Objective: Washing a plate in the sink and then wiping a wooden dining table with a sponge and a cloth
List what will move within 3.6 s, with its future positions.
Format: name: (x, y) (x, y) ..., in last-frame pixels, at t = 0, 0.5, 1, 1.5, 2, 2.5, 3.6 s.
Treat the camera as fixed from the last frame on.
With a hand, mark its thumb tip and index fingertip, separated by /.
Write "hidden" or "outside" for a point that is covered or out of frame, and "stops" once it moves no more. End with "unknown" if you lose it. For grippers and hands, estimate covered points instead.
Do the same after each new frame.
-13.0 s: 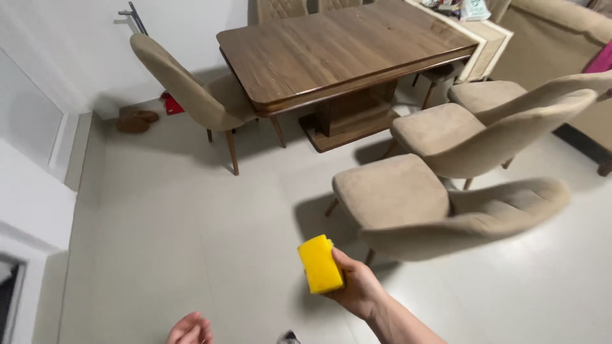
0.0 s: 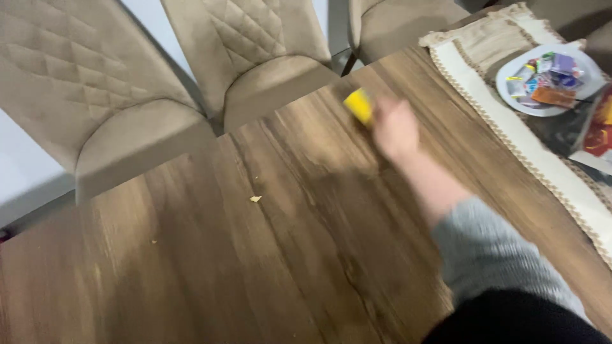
yellow and green sponge: (361, 106) (292, 113) (244, 293) (315, 238) outside outside outside
right hand: (373, 115)/(374, 109) (303, 119)/(300, 107) (276, 289)/(240, 282) (347, 248)/(337, 246) outside outside outside

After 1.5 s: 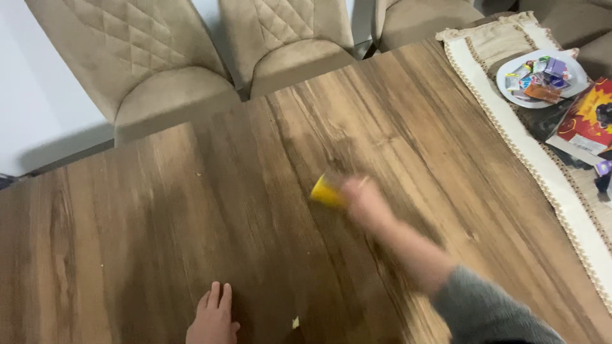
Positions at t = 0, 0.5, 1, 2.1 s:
yellow and green sponge: (329, 191) (280, 291) (371, 285) outside
left hand: (239, 327)/(226, 286) (237, 310)/(229, 283) outside outside
right hand: (355, 201)/(347, 199) (295, 307)/(282, 283) (388, 308)/(384, 306) outside

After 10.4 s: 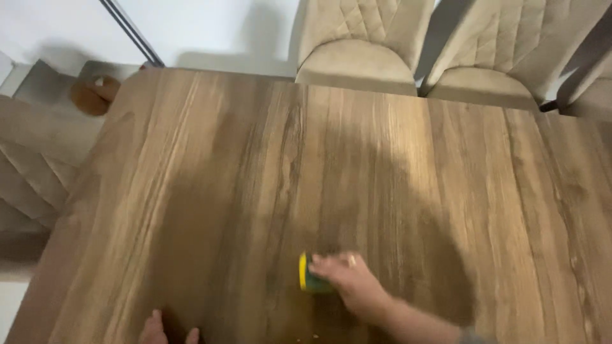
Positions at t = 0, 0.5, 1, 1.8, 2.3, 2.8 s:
yellow and green sponge: (314, 273) (355, 154) (287, 113) (304, 317) (308, 114) (233, 206)
right hand: (337, 278)/(312, 269) (368, 168)/(370, 175) (302, 121)/(289, 105) (303, 301)/(304, 312) (317, 128)/(317, 108) (259, 214)/(230, 203)

